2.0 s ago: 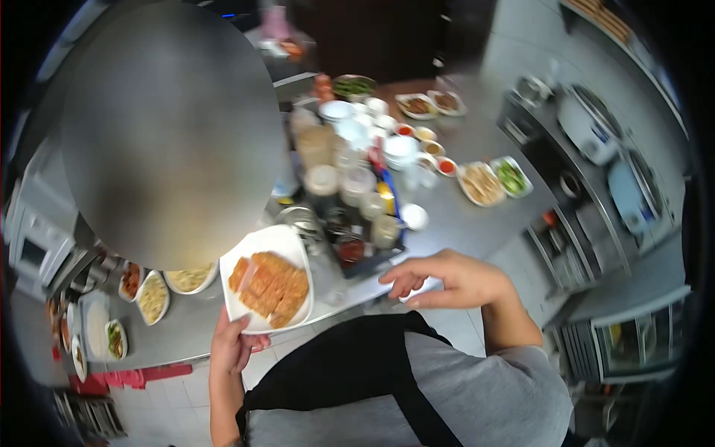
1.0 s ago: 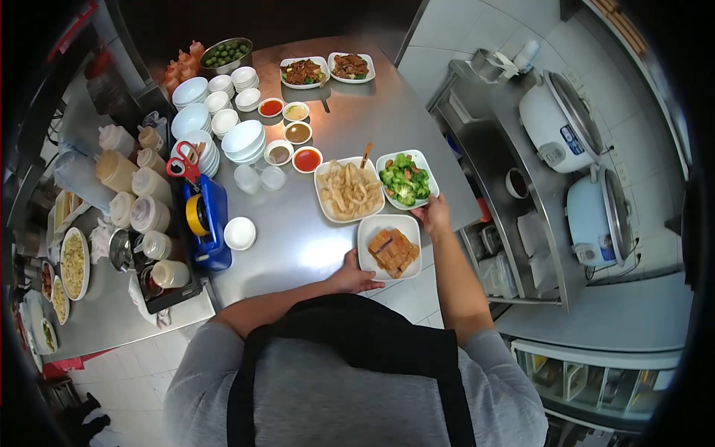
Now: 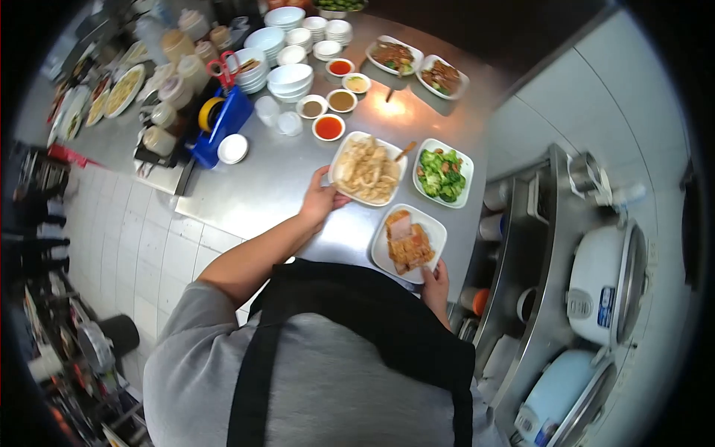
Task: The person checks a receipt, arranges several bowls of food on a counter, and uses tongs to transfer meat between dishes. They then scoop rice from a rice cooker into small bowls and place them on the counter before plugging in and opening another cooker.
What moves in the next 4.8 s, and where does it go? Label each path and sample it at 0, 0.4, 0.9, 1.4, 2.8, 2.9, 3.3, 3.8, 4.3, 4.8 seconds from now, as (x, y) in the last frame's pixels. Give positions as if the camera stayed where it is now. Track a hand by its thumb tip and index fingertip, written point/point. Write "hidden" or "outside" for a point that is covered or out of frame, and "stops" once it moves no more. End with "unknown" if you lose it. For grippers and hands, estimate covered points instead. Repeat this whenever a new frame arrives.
white plate of sliced crispy pork: (409, 244) (412, 227) stops
white plate of pale fried strips: (368, 169) (386, 151) stops
small white rice bowl: (289, 76) (289, 76) (289, 76) (290, 77) (365, 83) (347, 78) (305, 82) (501, 272) (544, 341) (553, 346)
small white rice bowl: hidden hidden hidden hidden (391, 109) (370, 100) (320, 98) hidden hidden hidden
small white rice bowl: hidden hidden hidden hidden (390, 121) (372, 115) (326, 113) hidden hidden hidden
left hand: (336, 184)/(331, 169) (347, 159)/(338, 145) (272, 50)/(273, 46) (276, 82)/(263, 74) (366, 123)/(391, 112) (344, 114)/(368, 106) (304, 112)/(321, 105) (514, 286)/(519, 265) (551, 339)/(555, 333) (563, 339)/(571, 336)
right hand: (424, 267)/(429, 254) (434, 249)/(434, 239) (463, 273)/(467, 266) (330, 112)/(334, 106) (433, 331)/(442, 323) (425, 333)/(435, 324) (453, 343)/(463, 340) (601, 428)/(607, 427) (600, 413)/(606, 411) (603, 414)/(607, 412)

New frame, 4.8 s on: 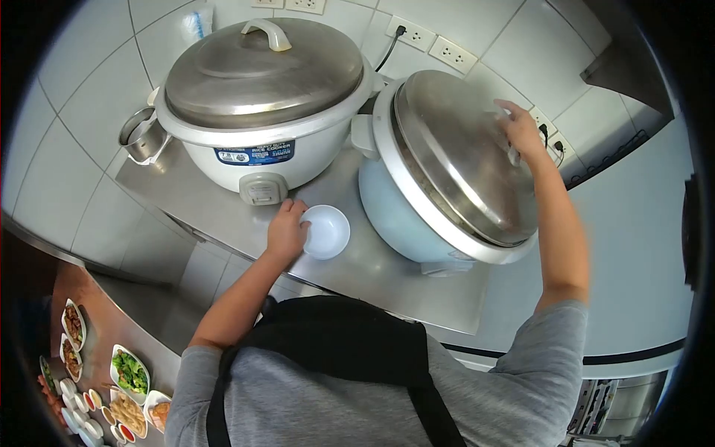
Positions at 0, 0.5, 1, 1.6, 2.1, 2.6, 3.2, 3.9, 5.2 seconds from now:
small white rice bowl: (323, 231) (316, 234) (150, 297) (167, 298) (130, 280) (161, 235) (403, 246) (407, 145) (476, 104)
steel rice cooker lid: (467, 156) (387, 43) (295, 39) stops
translucent plastic rice paddle: (149, 121) (149, 121) (149, 121) (138, 130) (144, 126) (201, 101) (449, 78) (486, 167) (504, 98)
left hand: (306, 225)/(303, 211) (286, 216)/(283, 205) (122, 297)/(136, 285) (127, 310)/(140, 285) (93, 309)/(104, 277) (101, 256)/(125, 220) (363, 228)/(431, 227) (484, 199)/(401, 123) (478, 76)/(492, 95)
right hand: (496, 119)/(496, 105) outside (309, 8)/(308, 11) (142, 120)/(145, 119) (142, 118)/(140, 114) (112, 55)/(128, 44) (456, 90)/(454, 67) (509, 173)/(501, 165) (535, 114)/(530, 108)

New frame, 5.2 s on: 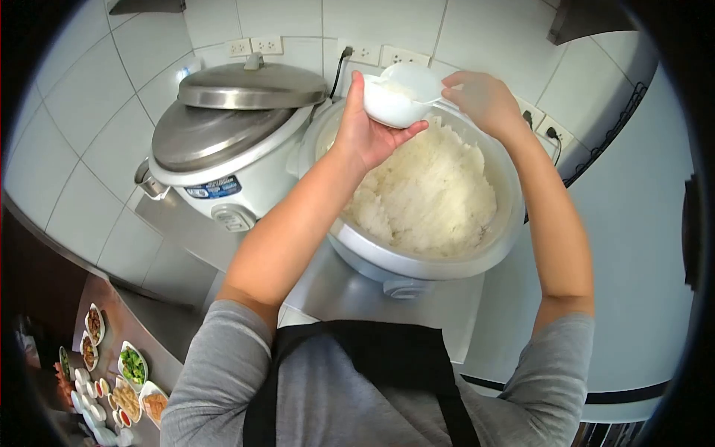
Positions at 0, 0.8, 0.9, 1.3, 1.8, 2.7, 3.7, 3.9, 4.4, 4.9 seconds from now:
small white rice bowl: (395, 102) (259, 135) (265, 132) (275, 118) (396, 98) (381, 70) (393, 95) (384, 90) (377, 116) (378, 107)
translucent plastic rice paddle: (414, 84) (396, 137) (394, 143) (386, 167) (417, 95) (411, 68) (408, 95) (402, 94) (404, 88) (388, 100)
left hand: (350, 72)/(396, 85) (304, 131)/(266, 118) (309, 131)/(270, 116) (285, 107)/(279, 103) (373, 68)/(398, 86) (355, 64)/(370, 54) (369, 103)/(365, 71) (372, 103)/(352, 64) (325, 104)/(365, 93) (323, 90)/(364, 86)
right hand: (452, 88)/(453, 84) (365, 174)/(363, 165) (367, 177)/(367, 166) (403, 165)/(402, 159) (446, 123)/(431, 97) (462, 116)/(444, 90) (418, 150)/(422, 115) (408, 150)/(414, 111) (455, 113)/(432, 83) (424, 152)/(416, 116)

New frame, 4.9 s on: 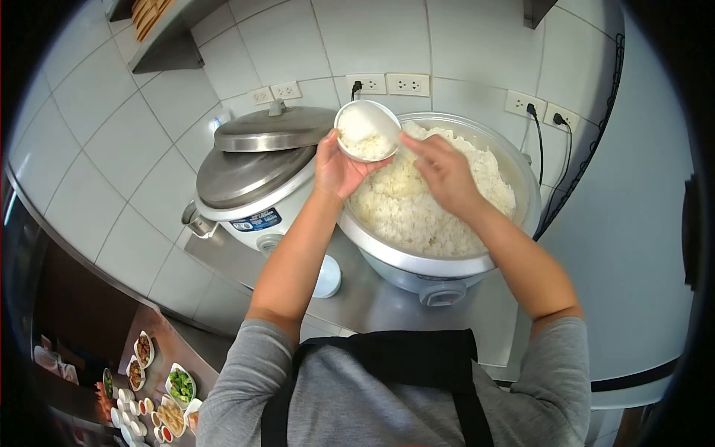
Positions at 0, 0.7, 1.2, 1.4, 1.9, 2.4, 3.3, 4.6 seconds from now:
small white rice bowl: (368, 131) (332, 184) (223, 319) (194, 371) (181, 444) outside (185, 432) (185, 432)
small white rice bowl: (325, 276) (325, 276) (325, 276) (325, 276) (325, 276) (325, 276) (320, 274) (262, 275)
translucent plastic rice paddle: (382, 124) (326, 146) (206, 291) (173, 346) (177, 442) (131, 374) (407, 136) (383, 195)
left hand: (329, 126)/(365, 116) (281, 171)/(342, 163) (191, 322)/(212, 291) (178, 375)/(188, 343) (178, 445)/(181, 426) outside (307, 270)/(300, 262) (228, 272)/(252, 261)
right hand: (422, 161)/(407, 132) (398, 148)/(356, 149) (236, 270)/(209, 289) (198, 325)/(177, 341) (183, 423)/(172, 431) (152, 386)/(142, 375) (413, 137)/(414, 135) (398, 202)/(403, 199)

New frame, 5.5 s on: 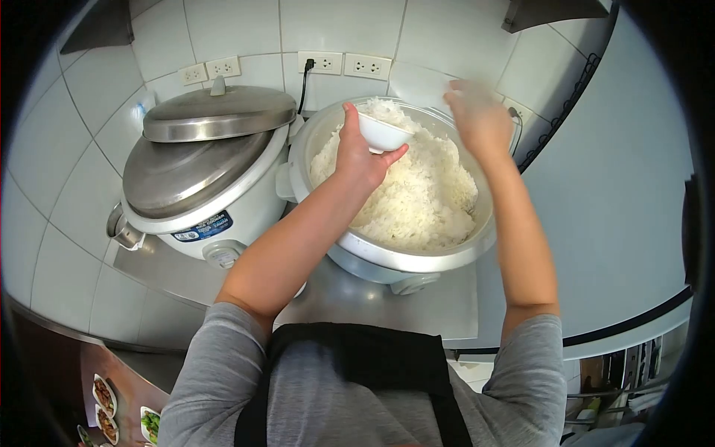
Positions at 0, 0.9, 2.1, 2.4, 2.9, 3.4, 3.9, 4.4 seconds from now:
small white rice bowl: (382, 127) (313, 110) (360, 122) (361, 123) (351, 117) (344, 140) (268, 235) (177, 398)
translucent plastic rice paddle: (422, 87) (359, 140) (373, 112) (373, 114) (384, 123) (379, 130) (262, 218) (181, 427)
left hand: (348, 104)/(364, 117) (275, 91)/(304, 89) (328, 102)/(361, 102) (332, 101)/(367, 99) (318, 109)/(341, 91) (302, 120)/(351, 114) (203, 245)/(244, 199) (150, 423)/(151, 384)
right hand: (448, 100)/(450, 92) (386, 137)/(377, 135) (427, 146)/(403, 123) (430, 144)/(403, 123) (406, 163)/(397, 138) (435, 161)/(413, 147) (361, 194)/(319, 205) (206, 390)/(182, 414)

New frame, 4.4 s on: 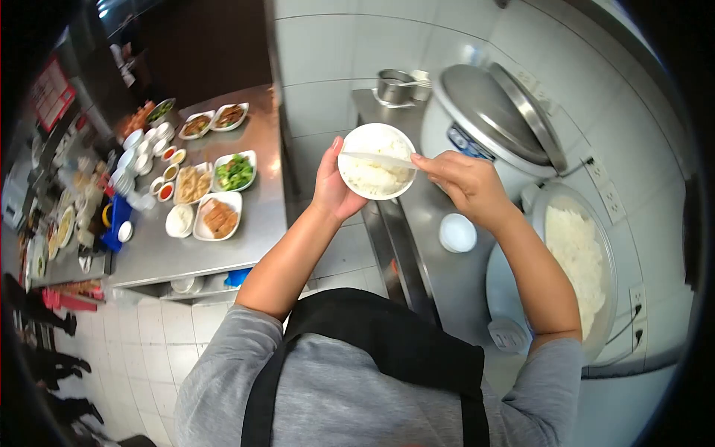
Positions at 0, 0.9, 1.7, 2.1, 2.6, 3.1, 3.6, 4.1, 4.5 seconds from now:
small white rice bowl: (377, 161) (151, 239) (167, 229) (167, 229) (167, 229) hidden hidden hidden hidden
small white rice bowl: (457, 232) (457, 232) (457, 232) (468, 234) (470, 239) (466, 193) (594, 219) (586, 189) (577, 171)
translucent plastic rice paddle: (382, 161) (292, 100) (516, 206) (568, 248) (563, 219) (558, 252) (612, 225) (612, 218) (565, 218)
left hand: (335, 136)/(376, 135) (134, 246)/(142, 237) (311, 169)/(297, 152) (469, 230)/(460, 216) (465, 229)/(466, 222) (457, 160)/(476, 182) (600, 188)/(600, 212) (590, 163)/(586, 179) (583, 150)/(580, 163)
right hand: (440, 178)/(418, 158) (289, 143)/(302, 123) (615, 270)/(614, 272) (582, 255)/(579, 256) (576, 228)/(576, 230) (562, 262)/(560, 265) (626, 236)/(630, 238) (621, 234)/(619, 239) (570, 231)/(571, 231)

